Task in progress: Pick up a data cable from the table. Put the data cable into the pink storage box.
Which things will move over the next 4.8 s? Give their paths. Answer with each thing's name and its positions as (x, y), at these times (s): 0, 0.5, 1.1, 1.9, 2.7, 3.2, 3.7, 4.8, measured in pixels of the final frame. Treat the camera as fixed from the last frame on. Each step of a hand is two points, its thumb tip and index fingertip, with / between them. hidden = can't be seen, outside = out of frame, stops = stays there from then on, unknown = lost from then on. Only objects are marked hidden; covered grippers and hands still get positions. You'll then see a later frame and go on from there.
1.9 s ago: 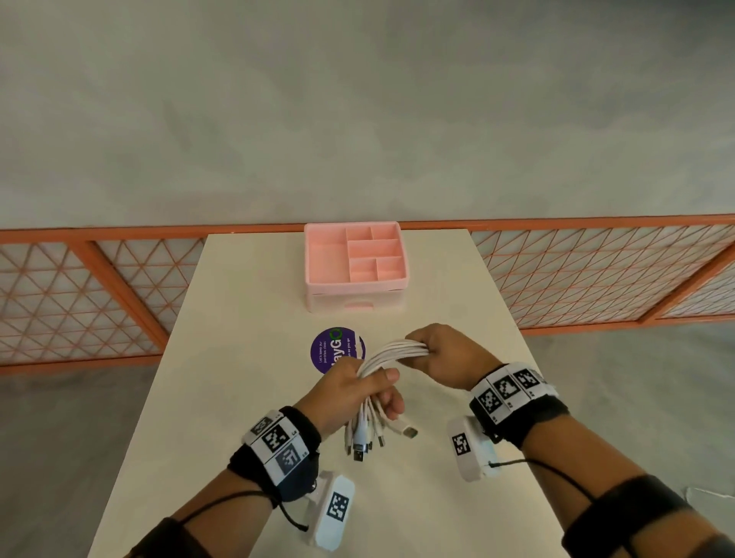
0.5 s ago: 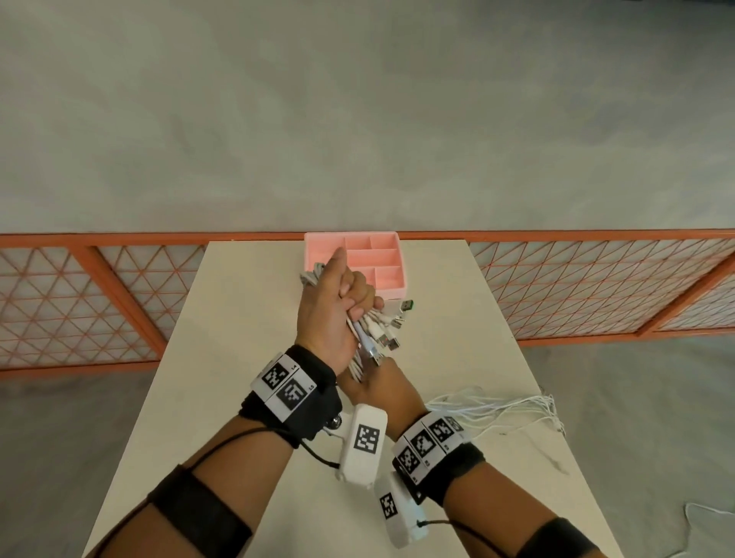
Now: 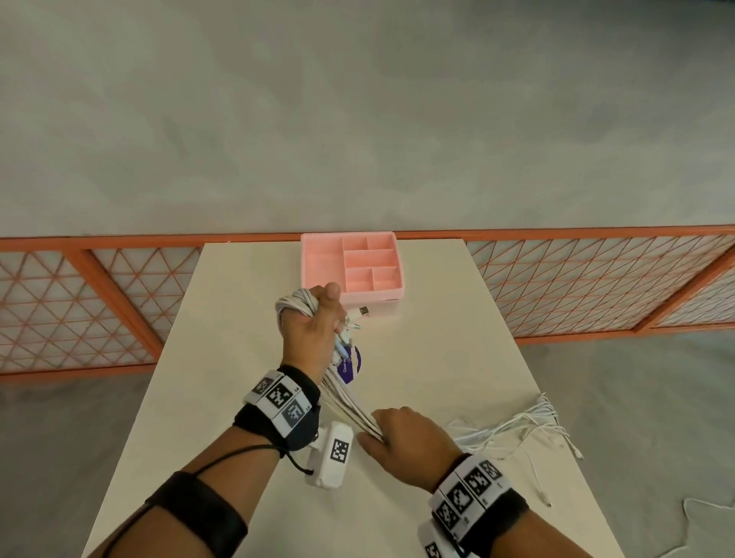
bundle of white data cables: (324, 339) (366, 383) (385, 367) (373, 342) (363, 328) (347, 316) (332, 319) (378, 351)
left hand: (335, 282)/(338, 310) (397, 348)/(382, 394) (409, 348)/(376, 362) (378, 320)/(381, 336) (359, 308)/(365, 317) (344, 288)/(352, 299) (327, 277)/(330, 300) (402, 371)/(380, 335)
right hand: (358, 433)/(378, 440) (406, 390)/(411, 386) (379, 317)/(365, 332) (366, 296)/(361, 316) (390, 328)/(391, 335) (343, 396)/(361, 416) (326, 427)/(353, 432) (387, 360)/(389, 330)

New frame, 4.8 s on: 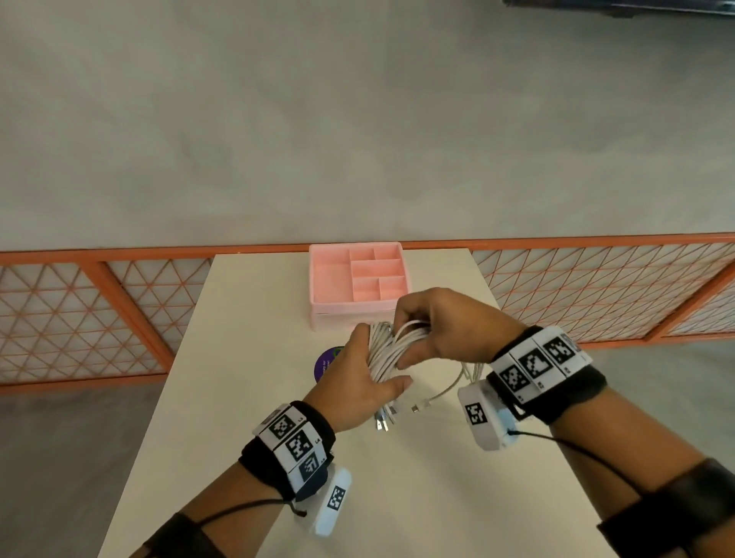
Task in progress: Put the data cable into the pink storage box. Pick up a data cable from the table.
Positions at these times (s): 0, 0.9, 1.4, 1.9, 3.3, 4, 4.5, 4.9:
bundle of white data cables: (387, 359) (376, 362) (383, 368) (383, 359) (348, 328) (351, 323) (327, 321) (332, 319)
left hand: (410, 379)/(388, 343) (381, 353)/(372, 357) (390, 354)/(382, 358) (386, 344)/(381, 343) (347, 308)/(339, 309) (377, 323)/(351, 307) (356, 309)/(319, 308) (375, 322)/(320, 305)
right hand: (396, 368)/(397, 338) (396, 320)/(403, 318) (405, 324)/(402, 322) (395, 320)/(400, 313) (363, 405)/(357, 392) (365, 408)/(370, 409) (355, 408)/(360, 403) (362, 387)/(351, 384)

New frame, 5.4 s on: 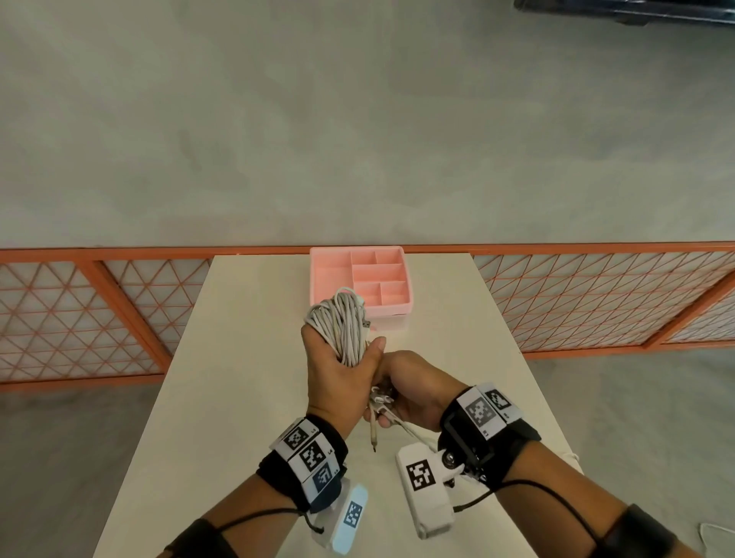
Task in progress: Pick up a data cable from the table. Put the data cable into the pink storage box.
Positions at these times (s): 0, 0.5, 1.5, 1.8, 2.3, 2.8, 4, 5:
bundle of white data cables: (343, 333) (361, 351) (355, 353) (342, 348) (353, 381) (365, 340) (380, 382) (327, 345)
left hand: (380, 343)/(335, 318) (408, 437)/(372, 322) (393, 411)/(363, 347) (383, 399)/(350, 337) (376, 387)/(365, 357) (348, 320)/(354, 331) (372, 351)/(387, 354) (336, 331)/(331, 323)
right hand: (374, 387)/(353, 388) (393, 375)/(361, 378) (383, 360)/(375, 383) (379, 348)/(371, 393) (377, 367)/(381, 376) (401, 337)/(395, 352) (379, 321)/(375, 318) (350, 395)/(354, 400)

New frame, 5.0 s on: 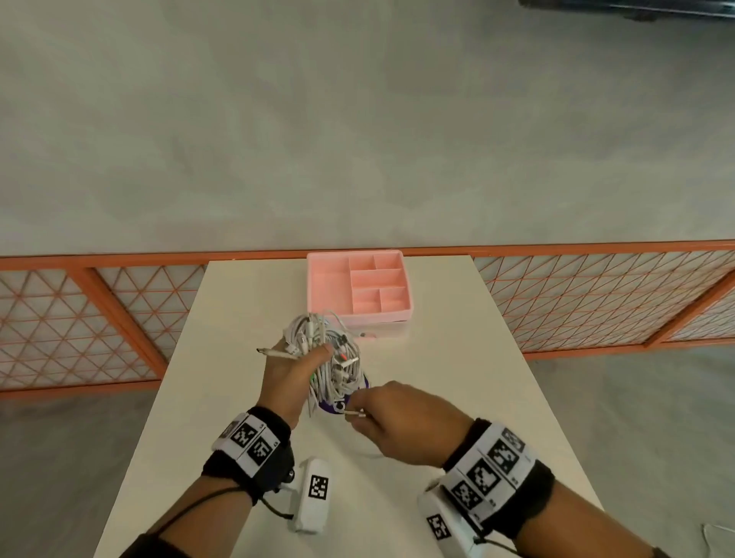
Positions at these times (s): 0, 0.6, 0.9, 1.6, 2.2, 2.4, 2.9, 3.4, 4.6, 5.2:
bundle of white data cables: (325, 360) (370, 410) (369, 410) (360, 383) (367, 380) (369, 383) (370, 390) (374, 382) (369, 369) (340, 395)
left hand: (334, 346)/(329, 335) (370, 387)/(376, 397) (366, 380)/(376, 392) (347, 363)/(350, 380) (346, 363)/(364, 361) (354, 373)/(361, 365) (363, 386)/(365, 378) (361, 378)/(364, 373) (365, 376)/(350, 361) (342, 407)/(344, 405)
right hand: (349, 414)/(354, 419) (353, 349)/(355, 343) (366, 347)/(373, 344) (400, 338)/(355, 362) (393, 347)/(373, 351) (393, 349)/(378, 349) (397, 351)/(376, 353) (408, 347)/(382, 358) (374, 362)/(361, 378) (350, 401)/(340, 407)

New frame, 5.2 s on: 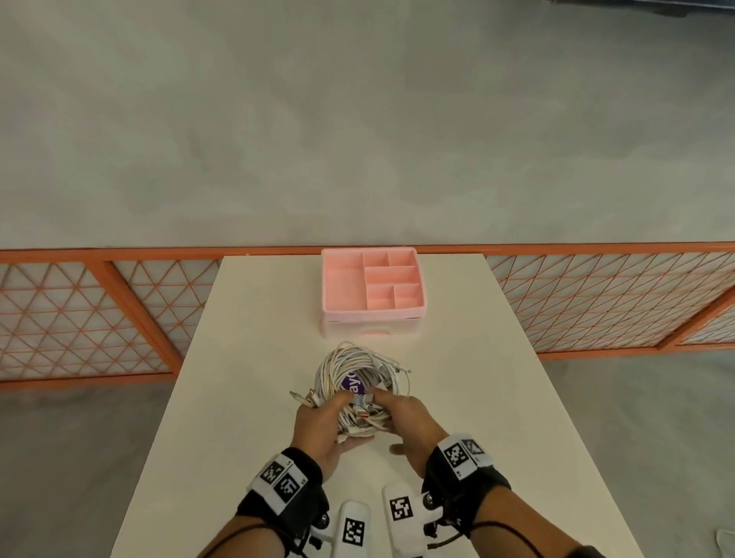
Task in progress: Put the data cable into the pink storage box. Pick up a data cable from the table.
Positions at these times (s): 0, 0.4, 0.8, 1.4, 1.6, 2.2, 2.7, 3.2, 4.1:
bundle of white data cables: (357, 389) (311, 409) (300, 400) (299, 398) (299, 399) (291, 407) (372, 331) (390, 342) (374, 342)
clear plastic drawer of pink box: (374, 329) (374, 329) (374, 329) (373, 326) (373, 329) (374, 357) (380, 354) (381, 352) (377, 348)
left hand: (359, 401)/(361, 399) (304, 416)/(306, 413) (295, 403)/(294, 406) (296, 398)/(292, 407) (294, 400)/(291, 406) (282, 408)/(281, 413) (363, 333)/(363, 337) (383, 334)/(381, 346) (357, 327)/(346, 328)
right hand: (367, 396)/(357, 401) (343, 402)/(344, 424) (384, 351)/(378, 361) (368, 321)/(363, 335) (366, 327)/(361, 340) (372, 375)/(365, 383) (372, 378)/(366, 384) (373, 385)/(369, 381) (376, 344)/(385, 318)

